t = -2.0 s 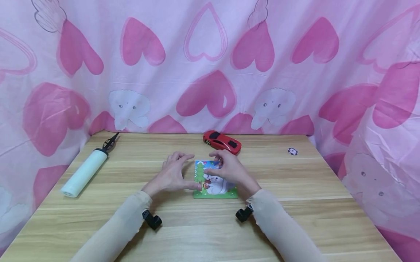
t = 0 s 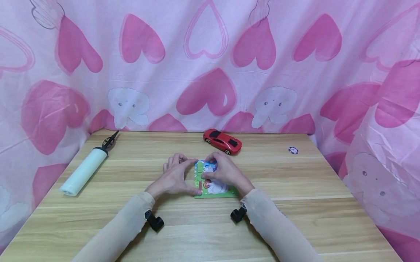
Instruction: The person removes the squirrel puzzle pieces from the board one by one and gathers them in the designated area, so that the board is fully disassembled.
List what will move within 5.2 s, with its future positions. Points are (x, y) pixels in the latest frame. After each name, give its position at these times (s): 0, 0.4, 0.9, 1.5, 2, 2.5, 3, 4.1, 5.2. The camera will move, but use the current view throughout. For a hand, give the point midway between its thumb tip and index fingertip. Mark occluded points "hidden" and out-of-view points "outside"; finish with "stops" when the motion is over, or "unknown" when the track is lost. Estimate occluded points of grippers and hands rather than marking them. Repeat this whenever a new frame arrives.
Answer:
puzzle piece with treetop and sky: (203, 166) (203, 166) (203, 166) (205, 165) (217, 155) (244, 142) (267, 140) (289, 152) (285, 167)
right hand: (204, 169) (205, 168) (205, 168) (209, 166) (221, 156) (248, 141) (273, 139) (295, 151) (290, 167)

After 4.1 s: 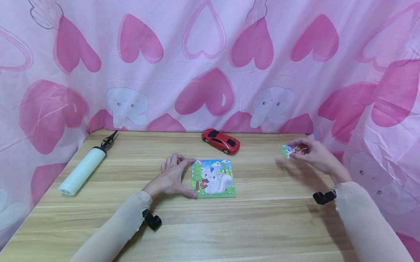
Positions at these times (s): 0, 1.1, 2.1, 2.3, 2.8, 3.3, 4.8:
puzzle piece with treetop and sky: (287, 151) (283, 166) stops
right hand: (292, 151) (288, 166) (282, 146) (273, 139) (248, 135) (225, 143) (202, 176)

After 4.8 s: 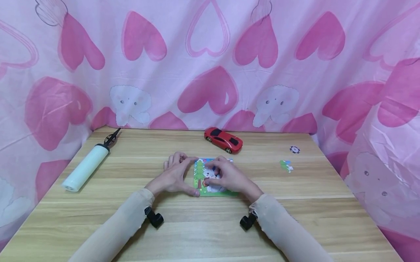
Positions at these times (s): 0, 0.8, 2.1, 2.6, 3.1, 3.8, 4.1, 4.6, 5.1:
puzzle piece with squirrel face: (205, 175) (206, 175) (205, 174) (206, 171) (220, 158) (260, 142) (280, 142) (297, 149) (295, 168)
right hand: (204, 175) (204, 177) (204, 177) (206, 173) (219, 160) (261, 144) (281, 143) (299, 150) (297, 170)

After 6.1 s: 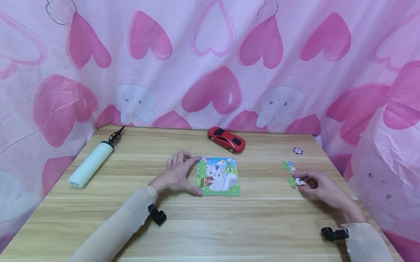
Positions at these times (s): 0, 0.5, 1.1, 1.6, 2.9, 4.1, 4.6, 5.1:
right hand: (298, 183) (298, 183) (299, 183) (299, 180) (240, 150) (212, 175) (208, 180) (206, 184)

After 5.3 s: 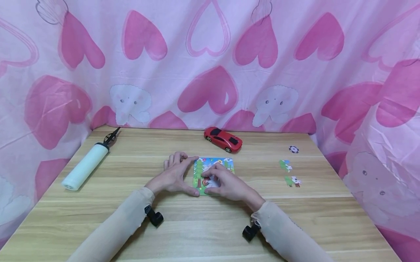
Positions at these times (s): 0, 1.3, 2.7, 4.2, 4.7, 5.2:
puzzle piece with tree stump: (203, 185) (203, 184) (227, 168) (291, 170) (300, 188) (298, 199)
right hand: (203, 185) (203, 183) (227, 168) (294, 170) (303, 188) (301, 200)

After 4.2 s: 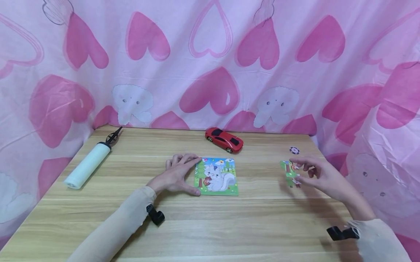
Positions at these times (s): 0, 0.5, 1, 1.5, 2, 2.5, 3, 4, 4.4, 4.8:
puzzle piece with tree stump: (292, 170) (301, 188) (299, 199) stops
right hand: (295, 170) (303, 189) (302, 200) (302, 202) (302, 202) (303, 200) (300, 176) (239, 139) (226, 139) (219, 150)

